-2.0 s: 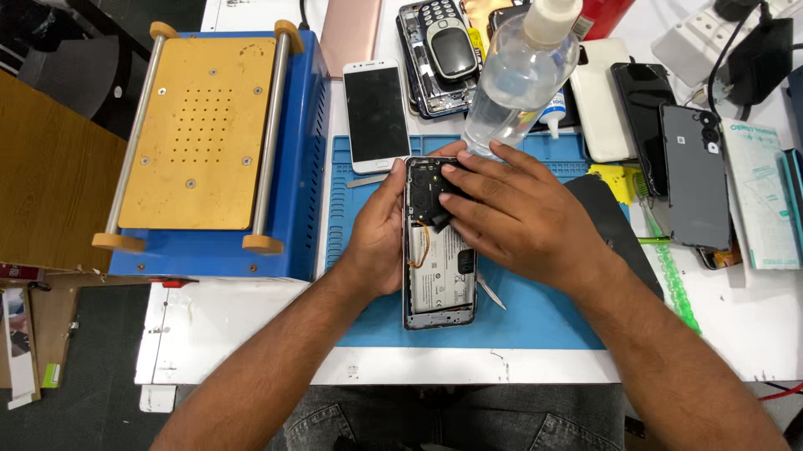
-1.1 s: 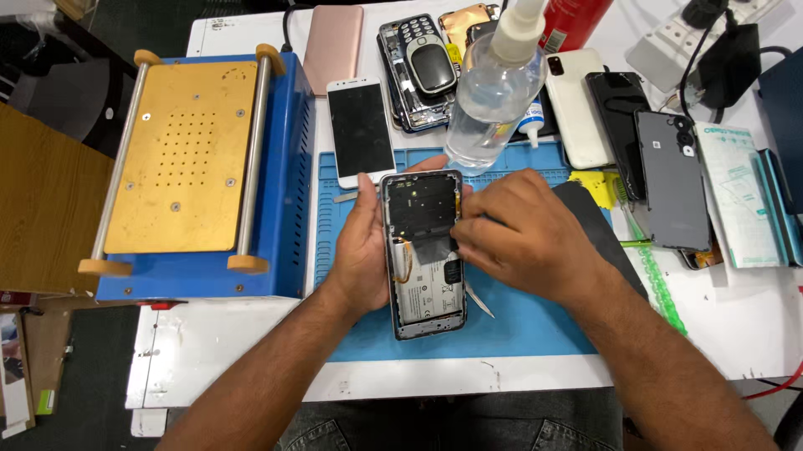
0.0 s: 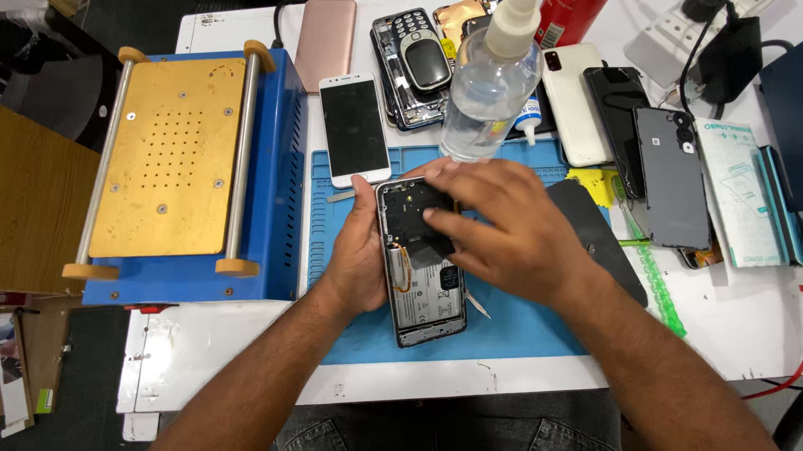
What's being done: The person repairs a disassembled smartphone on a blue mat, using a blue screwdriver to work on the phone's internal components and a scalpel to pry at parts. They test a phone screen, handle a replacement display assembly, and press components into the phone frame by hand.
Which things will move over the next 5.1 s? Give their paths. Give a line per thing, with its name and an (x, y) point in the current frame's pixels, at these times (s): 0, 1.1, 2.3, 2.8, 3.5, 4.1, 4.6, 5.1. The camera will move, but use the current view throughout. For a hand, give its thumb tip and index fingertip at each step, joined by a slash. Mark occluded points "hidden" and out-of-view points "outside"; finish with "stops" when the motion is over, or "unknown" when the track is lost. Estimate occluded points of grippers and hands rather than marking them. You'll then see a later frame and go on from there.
left hand: (351, 173)/(443, 165) (367, 170)/(451, 174) (381, 170)/(453, 179) (382, 169)/(452, 178) (386, 171)/(454, 179) (382, 169)/(456, 178) (357, 163)/(449, 163) (366, 166)/(450, 166)
right hand: (448, 250)/(433, 214) (442, 244)/(435, 222) (439, 251)/(439, 236) (431, 236)/(431, 218) (421, 244)/(423, 224) (428, 245)/(428, 231) (454, 249)/(446, 207) (452, 253)/(443, 234)

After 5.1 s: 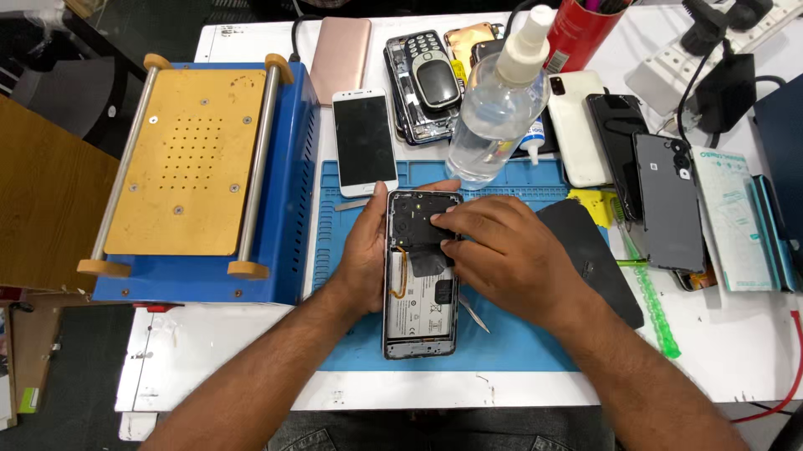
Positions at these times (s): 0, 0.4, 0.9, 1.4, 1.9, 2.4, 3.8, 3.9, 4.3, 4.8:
black motherboard cover plate: (423, 222) (422, 220) (425, 222) (423, 222) (425, 226) (421, 225) (428, 232) (427, 232) (428, 237) (427, 220)
right hand: (456, 268)/(448, 249) (456, 259)/(448, 246) (461, 254)/(448, 236) (461, 265)/(449, 247) (476, 211)/(470, 180) (441, 303)/(451, 228) (460, 265)/(445, 215) (459, 265)/(446, 218) (460, 263)/(443, 229) (457, 258)/(443, 215)

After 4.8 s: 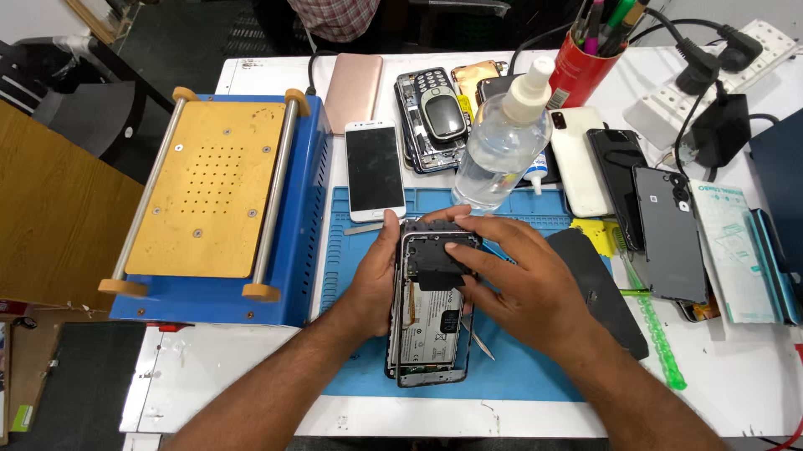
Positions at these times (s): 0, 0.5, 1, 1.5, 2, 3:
black motherboard cover plate: (435, 251) (433, 239) (430, 227) (433, 224) (435, 223) (435, 230)
left hand: (384, 207)/(466, 211) (409, 235)/(459, 249) (407, 222)/(466, 211) (405, 222)/(464, 220) (408, 221)/(469, 223) (405, 225)/(468, 228)
right hand: (464, 289)/(452, 247) (455, 282)/(446, 242) (438, 292)/(427, 275) (427, 292)/(424, 277) (423, 290)/(415, 273) (455, 249)/(465, 193)

